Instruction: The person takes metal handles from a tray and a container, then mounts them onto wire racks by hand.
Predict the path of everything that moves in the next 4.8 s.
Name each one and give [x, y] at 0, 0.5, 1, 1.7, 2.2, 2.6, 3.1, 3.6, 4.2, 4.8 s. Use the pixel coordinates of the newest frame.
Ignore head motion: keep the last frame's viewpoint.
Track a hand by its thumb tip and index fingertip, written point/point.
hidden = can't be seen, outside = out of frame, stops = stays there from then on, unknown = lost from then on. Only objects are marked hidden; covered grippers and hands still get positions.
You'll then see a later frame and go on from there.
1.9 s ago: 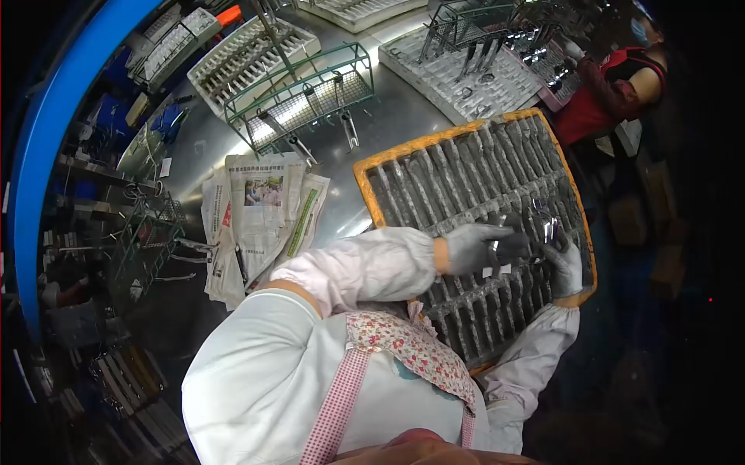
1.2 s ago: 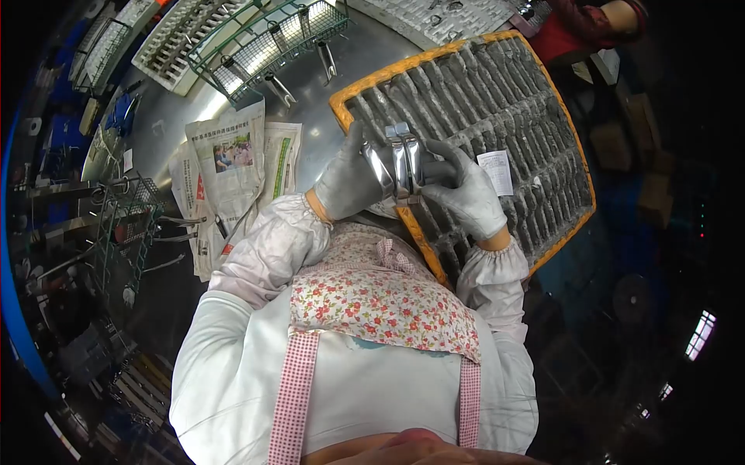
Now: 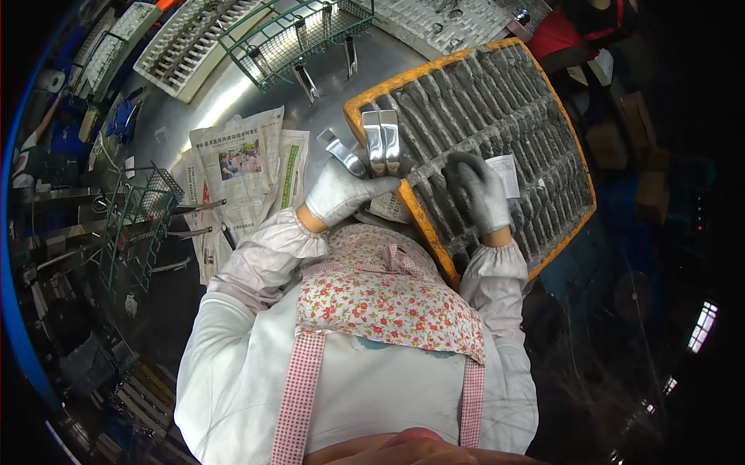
bunch of short chrome handles: [370, 142] [385, 176] [384, 199] [367, 191] [365, 185] [391, 229] [407, 195] [396, 183] outside hidden
left hand: [394, 183]/[395, 155] [393, 210]/[411, 190] [391, 230]/[405, 217] [387, 223]/[387, 197] [384, 250]/[409, 246] [367, 243]/[392, 236] [345, 194]/[344, 177] [405, 215]/[421, 171] outside outside
right hand: [459, 166]/[455, 156] [409, 143]/[373, 151] [396, 160]/[376, 161] [368, 173]/[362, 162] [381, 173]/[354, 179] [380, 185]/[370, 177] [401, 150]/[388, 145] [382, 172]/[364, 139] [545, 186]/[520, 174] [551, 217]/[553, 211]

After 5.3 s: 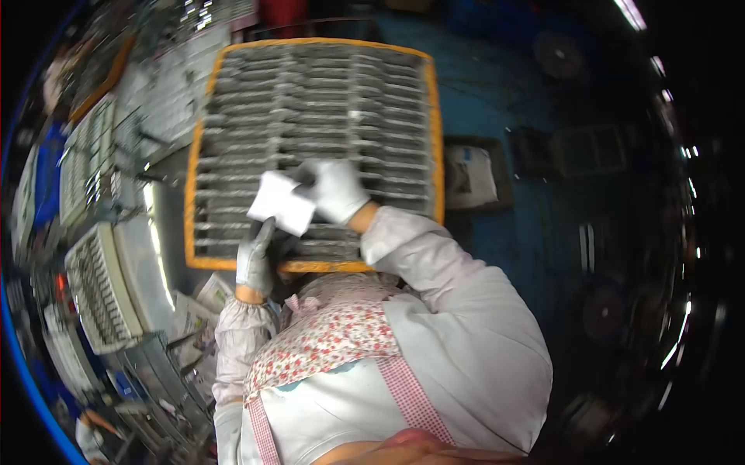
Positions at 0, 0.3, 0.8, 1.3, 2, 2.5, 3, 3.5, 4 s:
white paper slip: [282, 203] [280, 215] [269, 176] [267, 164] [227, 212] [269, 199] [282, 218] [252, 302] [297, 393]
orange-rimmed slotted tray: [314, 151] [314, 151] [317, 151] [388, 126] [501, 182] [481, 166] [467, 146] [416, 91] [278, 240]
left hand: [267, 219]/[272, 208] [291, 212]/[290, 204] [284, 176]/[288, 171] [284, 163]/[291, 156] [238, 210]/[238, 202] [278, 188]/[279, 185] [287, 209]/[286, 208] [253, 313]/[248, 305] [304, 414]/[304, 394]
right hand: [296, 189]/[299, 179] [365, 201]/[392, 168] [418, 251]/[419, 251] [457, 242]/[452, 240] [499, 229]/[488, 229] [484, 211]/[473, 215] [482, 215]/[476, 213] [506, 202]/[499, 194] [486, 183]/[470, 182]

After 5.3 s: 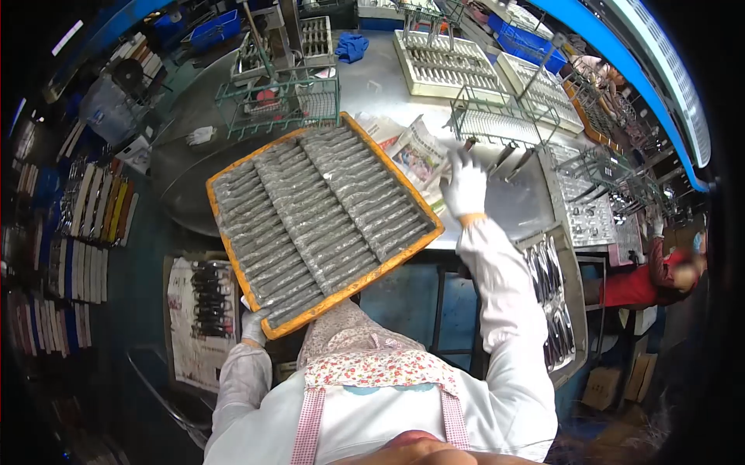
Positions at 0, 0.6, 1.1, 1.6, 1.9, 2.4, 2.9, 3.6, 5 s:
white paper slip: hidden hidden hidden hidden [433, 200] [568, 244] [561, 294] hidden hidden
orange-rimmed slotted tray: [317, 219] [365, 171] [400, 126] [392, 101] [392, 88] stops
grey newspaper-lined bin: [549, 302] [549, 302] [549, 302] [549, 302] [549, 302] [549, 302] [532, 300] [530, 298] [538, 305]
green wire rack: [503, 120] [540, 125] [555, 128] [525, 138] [551, 144] stops
left hand: [268, 311]/[264, 299] [316, 247]/[312, 240] [407, 160]/[396, 161] [399, 121]/[401, 126] [434, 190]/[440, 199] [559, 252]/[564, 234] [541, 247]/[540, 225] [536, 246]/[539, 226] [570, 255]/[569, 250]
right hand: [447, 177]/[451, 153] [508, 145]/[503, 140] [523, 148]/[524, 149] [492, 146]/[488, 141] [496, 170]/[502, 157] [575, 259]/[576, 256] [569, 296]/[568, 297] [553, 295]/[552, 297] [557, 289]/[558, 282]

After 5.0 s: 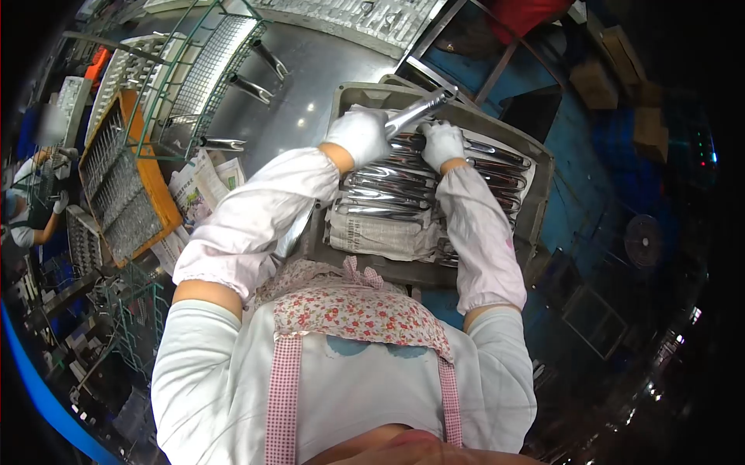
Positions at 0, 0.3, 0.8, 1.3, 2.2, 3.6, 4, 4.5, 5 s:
long chrome handle: [413, 112] [422, 170] [139, 164] [181, 86] hidden hidden hidden hidden hidden
long chrome handle: [417, 137] [425, 125] [396, 123] [316, 181] [224, 163] hidden hidden hidden hidden
pair of long chrome handles: hidden hidden hidden hidden hidden hidden [390, 157] [413, 145] [416, 181]
long chrome handle: hidden hidden hidden hidden hidden hidden hidden [481, 150] [417, 125]
left hand: [387, 143]/[382, 128] [384, 185]/[391, 178] [154, 175]/[148, 172] [177, 94]/[183, 84] [198, 151]/[214, 152] [193, 114]/[200, 112] [357, 154]/[363, 137] [387, 156]/[381, 137] [383, 192]/[387, 179]
right hand: [431, 144]/[424, 132] [442, 138]/[439, 126] [395, 161]/[403, 147] [329, 216]/[333, 201] [237, 190]/[244, 173] [315, 140]/[308, 117] [436, 151]/[449, 148] [441, 151]/[450, 136] [436, 157]/[435, 147]

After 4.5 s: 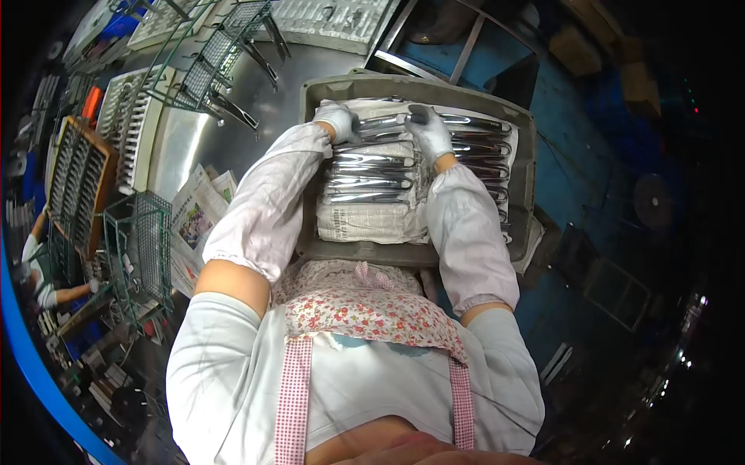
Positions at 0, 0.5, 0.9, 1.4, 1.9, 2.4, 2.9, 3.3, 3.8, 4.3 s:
pair of long chrome handles: [378, 123] [383, 155] [380, 163] [237, 239] [190, 289] [200, 276] [196, 273] [188, 239] stops
long chrome handle: [454, 120] [389, 111] [398, 105] [230, 220] [203, 234] [210, 216] [210, 211] [188, 190] stops
pair of long chrome handles: hidden hidden hidden hidden hidden hidden hidden [340, 195] [373, 192] [331, 153]
long chrome handle: hidden hidden hidden hidden hidden hidden hidden [341, 181] [369, 157] [373, 189]
left hand: [355, 139]/[349, 123] [353, 172]/[357, 159] [354, 172]/[354, 164] [251, 243]/[247, 230] [213, 295]/[212, 300] [219, 284]/[215, 286] [213, 274]/[210, 277] [225, 268]/[218, 263] [345, 193]/[351, 181] [341, 181]/[333, 185]
right hand: [407, 123]/[414, 108] [406, 132]/[405, 124] [416, 139]/[419, 129] [259, 223]/[246, 212] [226, 246]/[227, 232] [230, 231]/[233, 214] [229, 226]/[230, 211] [337, 154]/[336, 140] [395, 164]/[397, 153] [392, 211]/[399, 201]

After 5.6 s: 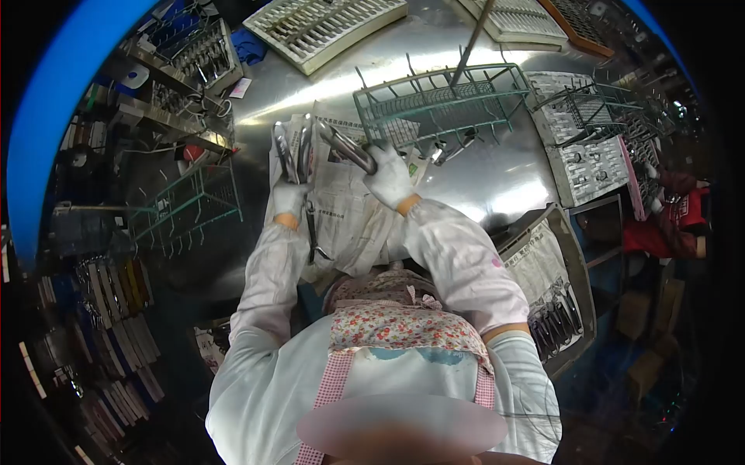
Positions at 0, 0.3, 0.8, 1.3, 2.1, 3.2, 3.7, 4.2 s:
green wire rack: [442, 107] [439, 108] [442, 112] [458, 115] [480, 122] [579, 186] stops
pair of long chrome handles: [293, 151] [343, 122] [404, 116] hidden hidden hidden hidden hidden
long chrome handle: [348, 148] [386, 178] [400, 199] [378, 169] [443, 98] hidden hidden hidden
long chrome handle: [572, 308] [572, 308] [572, 308] [572, 308] [572, 308] [571, 310] [590, 324] [558, 297]
left hand: [311, 184]/[303, 174] [332, 154]/[328, 147] [384, 128]/[388, 115] [361, 169]/[383, 167] [437, 103]/[442, 95] [544, 255]/[539, 251] [571, 325]/[576, 311] [551, 327]/[547, 317]
right hand: [370, 171]/[365, 155] [396, 196]/[395, 188] [406, 212]/[403, 199] [384, 194]/[406, 184] [388, 210]/[402, 196] [579, 326]/[580, 326] [601, 337]/[606, 330] [569, 332]/[573, 325]

